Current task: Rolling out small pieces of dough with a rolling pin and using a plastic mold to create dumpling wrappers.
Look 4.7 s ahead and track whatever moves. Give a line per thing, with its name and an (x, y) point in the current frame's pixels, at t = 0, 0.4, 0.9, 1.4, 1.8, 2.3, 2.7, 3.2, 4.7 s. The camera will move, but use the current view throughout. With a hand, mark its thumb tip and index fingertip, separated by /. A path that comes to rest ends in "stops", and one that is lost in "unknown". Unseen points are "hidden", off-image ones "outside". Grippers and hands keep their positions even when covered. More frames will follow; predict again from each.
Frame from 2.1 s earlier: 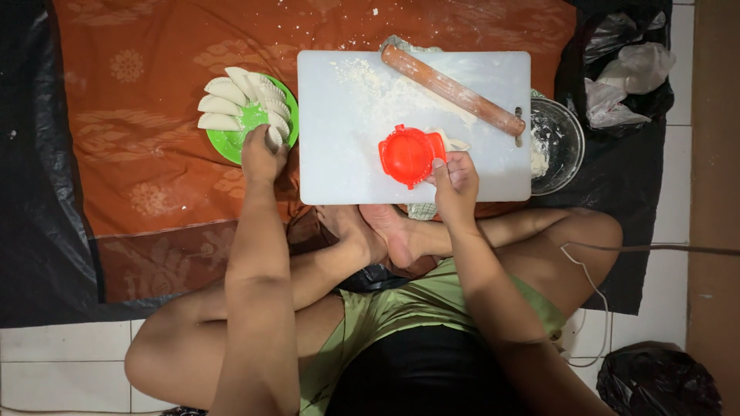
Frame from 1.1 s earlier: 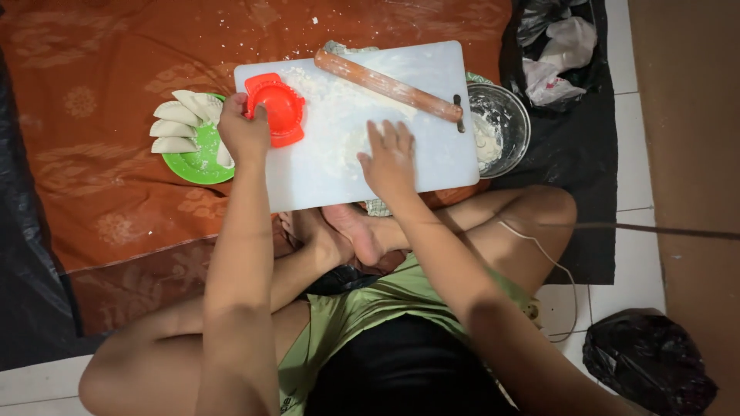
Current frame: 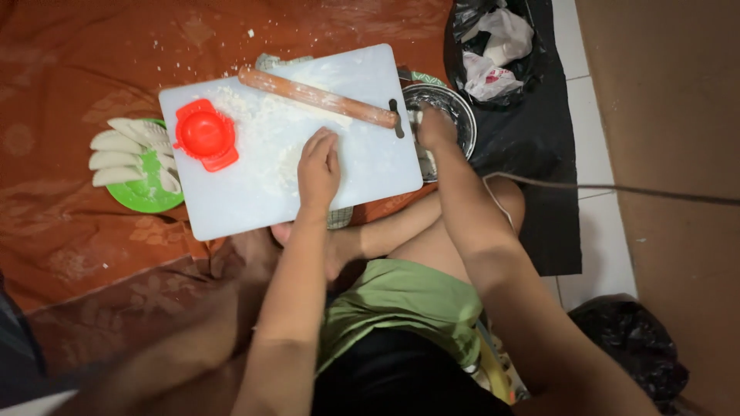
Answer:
left hand: (333, 147)/(336, 137) (329, 143)/(331, 140) (349, 154)/(335, 141) (333, 150)/(332, 141) stops
right hand: (417, 124)/(421, 104) (423, 137)/(432, 122) (427, 129)/(427, 113) (420, 133)/(417, 119) (433, 119)/(433, 114) (416, 132)/(419, 104) (425, 126)/(430, 112) (431, 129)/(441, 113) (439, 120)/(445, 123)

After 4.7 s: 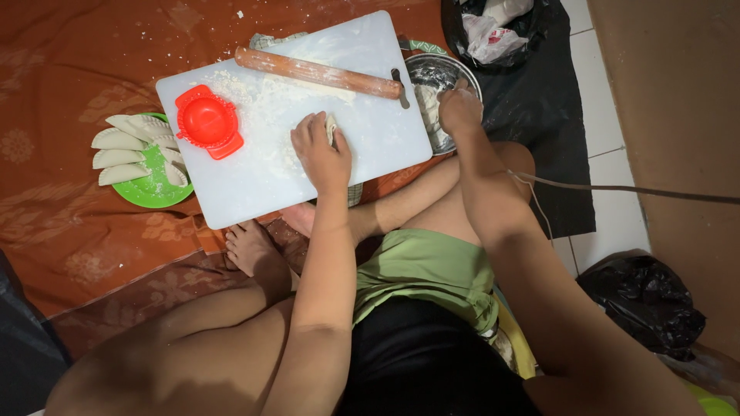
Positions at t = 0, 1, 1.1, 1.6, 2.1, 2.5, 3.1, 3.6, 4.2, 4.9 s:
small white dough lump: (330, 129) (292, 126) (300, 127) (309, 139) (312, 139) (317, 140) (290, 143) (338, 130) (278, 136) (296, 105)
floury white dough chunk: (431, 105) (431, 109) (435, 109) (437, 109) (460, 96) hidden hidden hidden hidden hidden
left hand: (338, 128)/(326, 115) (290, 122)/(280, 117) (294, 121)/(284, 114) (305, 119)/(296, 117) (294, 122)/(304, 118) (291, 113)/(314, 115) (250, 111)/(289, 114) (269, 104)/(287, 101) (232, 112)/(287, 133) (293, 101)/(290, 87)
right hand: (442, 97)/(448, 100) (441, 118)/(440, 103) (442, 109)/(440, 96) (450, 103)/(454, 88) (465, 87)/(457, 75) (314, 161)/(322, 149) (289, 153)/(269, 135) (318, 110)/(328, 135) (313, 152)/(276, 115) (336, 106)/(319, 110)

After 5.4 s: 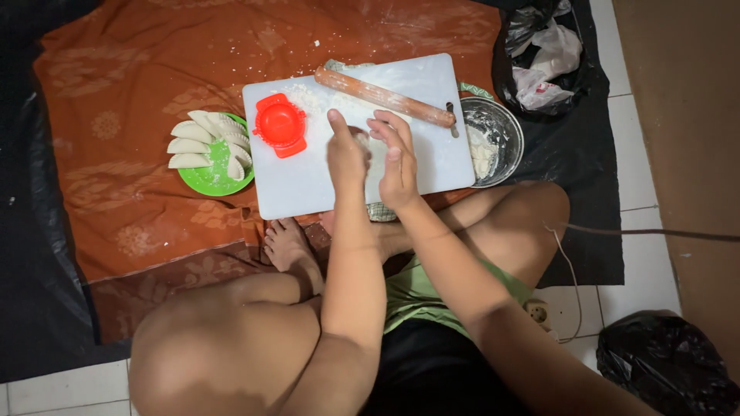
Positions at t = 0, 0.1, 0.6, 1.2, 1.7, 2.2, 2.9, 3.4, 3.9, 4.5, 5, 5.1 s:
small white dough lump: (362, 143) (374, 143) (391, 134) (372, 152) (408, 154) (351, 152) (370, 166) (378, 161) (365, 157) (357, 144) stops
left hand: (329, 113)/(367, 138) (351, 114)/(361, 123) (375, 121)/(387, 111) (343, 123)/(352, 134) (388, 127)/(387, 123) (309, 123)/(352, 136) (342, 116)/(389, 134) (366, 120)/(383, 120) (371, 138)/(352, 112) (367, 142)/(341, 107) (372, 144)/(348, 108) (371, 145)/(343, 113)
right hand: (400, 147)/(368, 118) (390, 142)/(363, 137) (423, 124)/(397, 114) (379, 167)/(354, 146) (416, 123)/(416, 127) (387, 151)/(377, 137) (372, 164)/(365, 158) (383, 164)/(381, 150) (368, 160)/(364, 158) (364, 164)/(365, 158) (372, 154)/(377, 148) (372, 157)/(371, 150)

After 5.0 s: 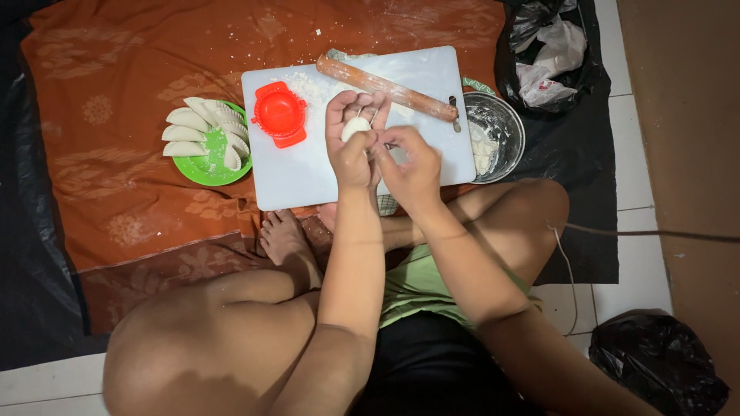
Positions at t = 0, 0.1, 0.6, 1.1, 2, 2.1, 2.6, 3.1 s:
small white dough lump: (357, 131) (359, 133) (373, 140) (369, 143) (397, 132) (397, 131) (401, 132) (411, 119)
left hand: (376, 134)/(352, 97) (374, 135)/(347, 102) (374, 133)/(354, 107) (354, 117)/(365, 122) (383, 100)/(407, 114) (384, 98)/(409, 114) (393, 113)/(396, 110) (370, 90)/(382, 94)
right hand: (375, 144)/(380, 138) (376, 146)/(375, 139) (394, 143)/(407, 136) (389, 165)/(397, 159) (491, 148)/(496, 133) (490, 148)/(493, 135) (494, 104)/(503, 90) (431, 93)/(409, 105)

